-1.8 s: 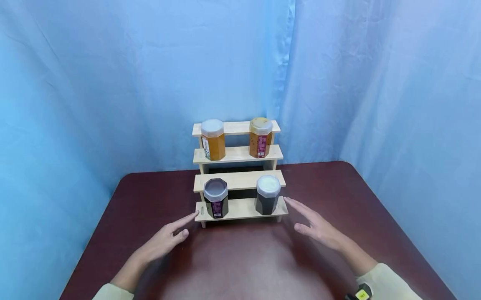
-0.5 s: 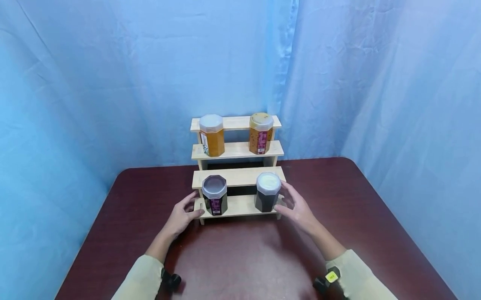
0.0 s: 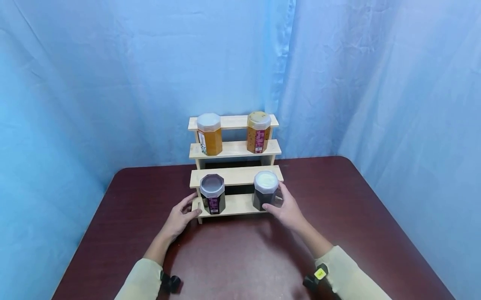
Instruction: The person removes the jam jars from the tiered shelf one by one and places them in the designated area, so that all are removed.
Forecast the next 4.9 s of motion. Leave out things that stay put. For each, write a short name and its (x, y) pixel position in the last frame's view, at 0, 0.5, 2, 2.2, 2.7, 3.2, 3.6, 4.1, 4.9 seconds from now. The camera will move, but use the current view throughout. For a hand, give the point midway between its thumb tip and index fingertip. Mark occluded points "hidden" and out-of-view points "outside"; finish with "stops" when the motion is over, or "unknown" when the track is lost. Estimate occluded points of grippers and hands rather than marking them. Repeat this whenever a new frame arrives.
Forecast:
dark jam jar with white lid: (265, 191) (266, 190) (296, 188) (304, 182) (305, 172) (301, 174) stops
right hand: (272, 192) (268, 191) (298, 188) (307, 182) (307, 172) (305, 173) (305, 173) (304, 173) (286, 133)

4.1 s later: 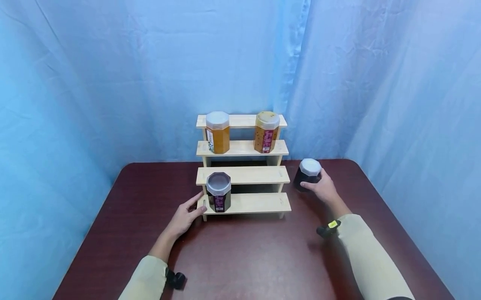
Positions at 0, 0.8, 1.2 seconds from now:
right hand: (310, 175) (294, 134) (276, 130)

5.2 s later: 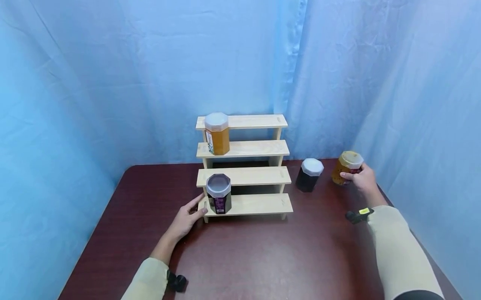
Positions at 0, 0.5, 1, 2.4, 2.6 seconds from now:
right hand: (348, 166) (348, 171) (348, 171) (288, 131) (274, 130)

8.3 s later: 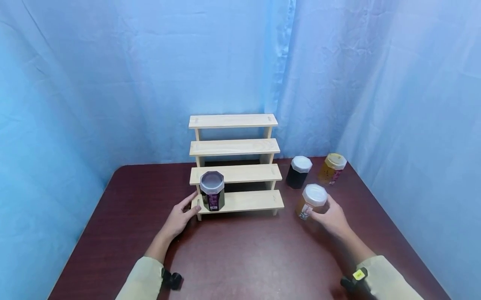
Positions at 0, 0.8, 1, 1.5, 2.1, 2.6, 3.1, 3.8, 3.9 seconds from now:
dark purple jam jar with pink label: (213, 191) (213, 191) (213, 191) (213, 191) (213, 191) (213, 191) (213, 190) (223, 189) (227, 188)
right hand: (315, 199) (316, 198) (317, 189) (290, 177) (235, 187) (219, 188) (216, 187) (225, 187) (230, 186)

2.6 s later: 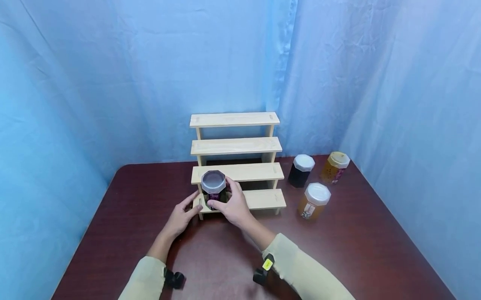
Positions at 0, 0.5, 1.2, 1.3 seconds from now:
dark purple jam jar with pink label: (214, 190) (215, 189) (225, 188) (229, 187)
right hand: (220, 187) (218, 187) (226, 186) (231, 185)

